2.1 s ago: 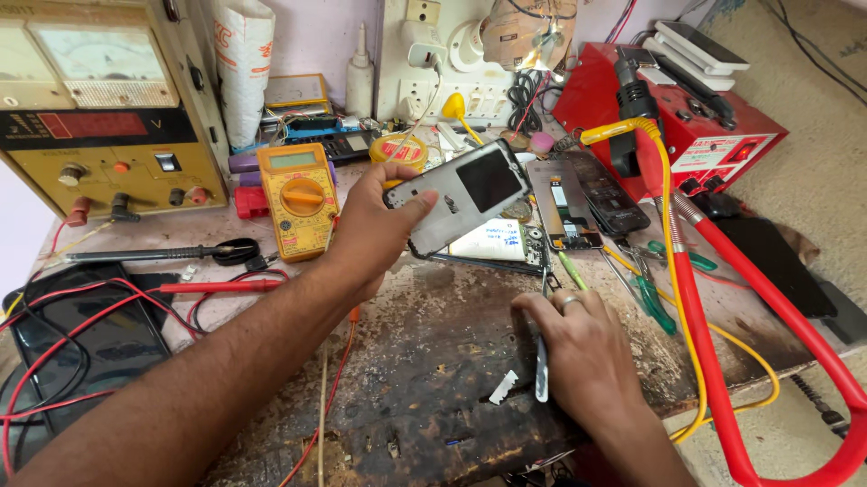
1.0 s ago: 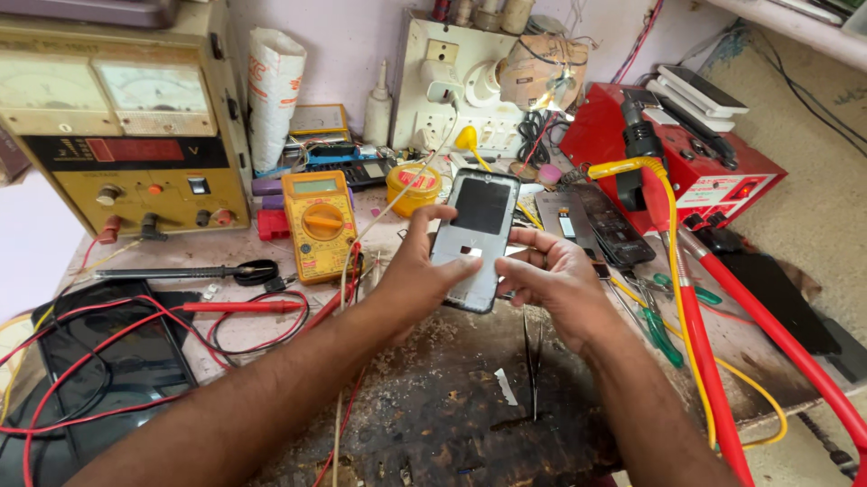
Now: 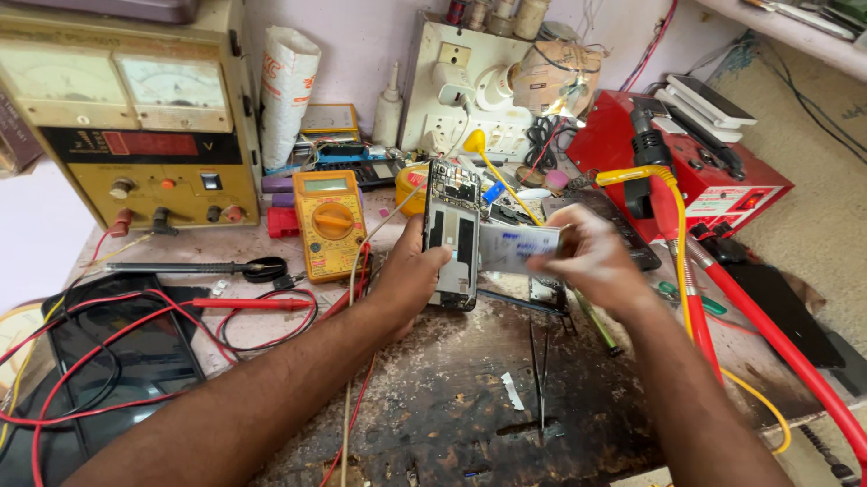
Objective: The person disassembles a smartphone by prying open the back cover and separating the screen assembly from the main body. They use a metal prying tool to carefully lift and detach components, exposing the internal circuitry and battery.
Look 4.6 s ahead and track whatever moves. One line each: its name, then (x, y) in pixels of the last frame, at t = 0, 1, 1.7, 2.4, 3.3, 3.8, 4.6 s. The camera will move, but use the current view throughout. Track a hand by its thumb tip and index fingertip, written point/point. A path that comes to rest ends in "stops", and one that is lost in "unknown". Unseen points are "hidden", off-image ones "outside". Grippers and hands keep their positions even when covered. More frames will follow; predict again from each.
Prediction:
opened smartphone body: (452, 235) (493, 264) (502, 271) (496, 274) (487, 275) (493, 350) (497, 374)
white phone battery with blue writing: (518, 250) (489, 277) (491, 282) (485, 284) (479, 285) (482, 354) (504, 370)
left hand: (449, 252)/(452, 222) (488, 268)/(493, 252) (502, 261)/(509, 257) (494, 259)/(500, 263) (487, 260)/(492, 269) (499, 350)/(487, 324) (510, 420)/(492, 348)
right hand: (529, 262)/(539, 231) (502, 248)/(524, 241) (539, 364)/(545, 350) (568, 444)/(569, 424) (558, 399)/(565, 398) (594, 305)/(591, 296) (573, 384)/(572, 371)

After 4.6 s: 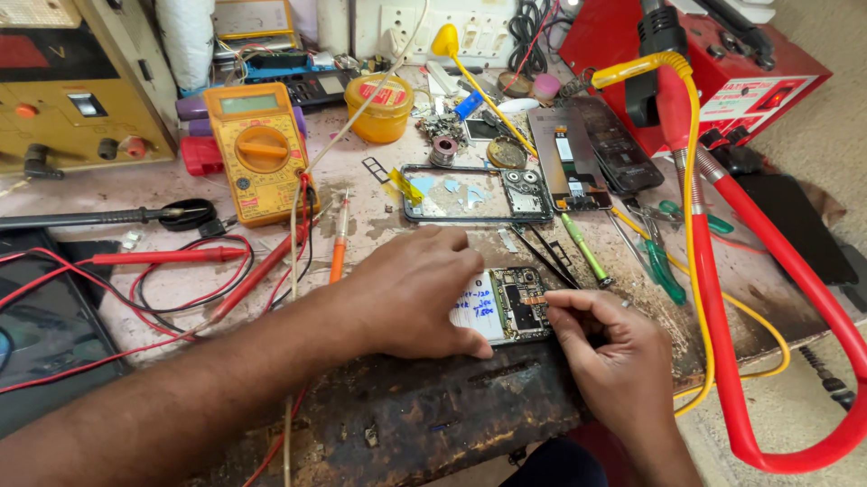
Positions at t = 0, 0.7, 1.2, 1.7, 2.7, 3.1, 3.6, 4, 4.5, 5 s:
opened smartphone body: (467, 308) (467, 287) stops
black metal tweezers: (545, 257) (545, 257) (579, 269) (637, 356) (569, 381) (571, 381) (575, 378) (589, 371) (549, 386) (608, 399)
left hand: (480, 359)/(461, 279) (490, 362)/(490, 297) (481, 338)/(481, 250) (488, 341)/(492, 306) (491, 343)/(488, 289) (490, 344)/(487, 290) (490, 344)/(490, 290) (489, 342)/(497, 303) (492, 343)/(498, 308) (532, 348)/(526, 335)
right hand: (554, 312)/(553, 298) (613, 271)/(617, 250) (587, 297)/(590, 245) (613, 351)/(614, 302) (537, 362)/(549, 355) (536, 363)/(547, 349) (539, 364)/(549, 346) (539, 352)/(549, 337) (522, 364)/(539, 353) (578, 405)/(600, 381)

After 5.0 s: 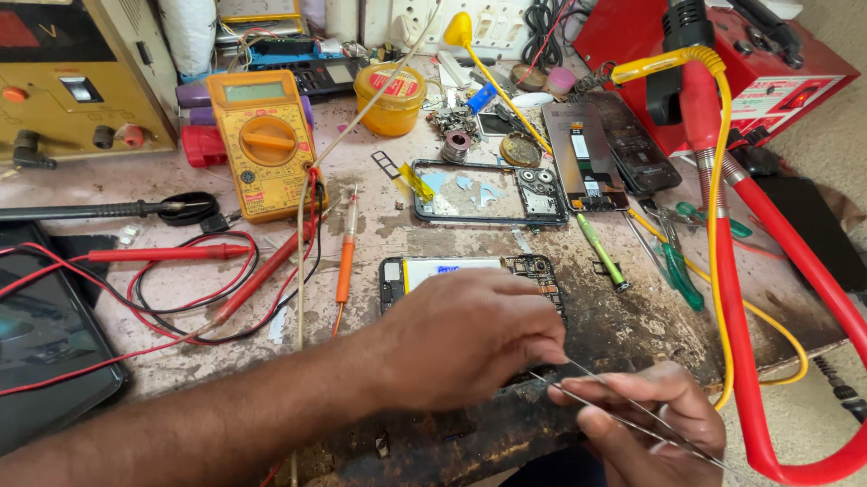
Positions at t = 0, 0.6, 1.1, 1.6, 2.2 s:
black metal tweezers: (630, 413) (605, 399) (621, 371) (560, 398) (532, 377)
left hand: (556, 360)/(548, 346) (509, 305)/(509, 217) (502, 350)/(504, 302) (505, 351)/(510, 297) (502, 354)/(508, 345)
right hand: (593, 415)/(618, 391) (562, 370)/(577, 353) (565, 357)/(573, 339) (544, 386)/(546, 368) (532, 398)/(544, 391)

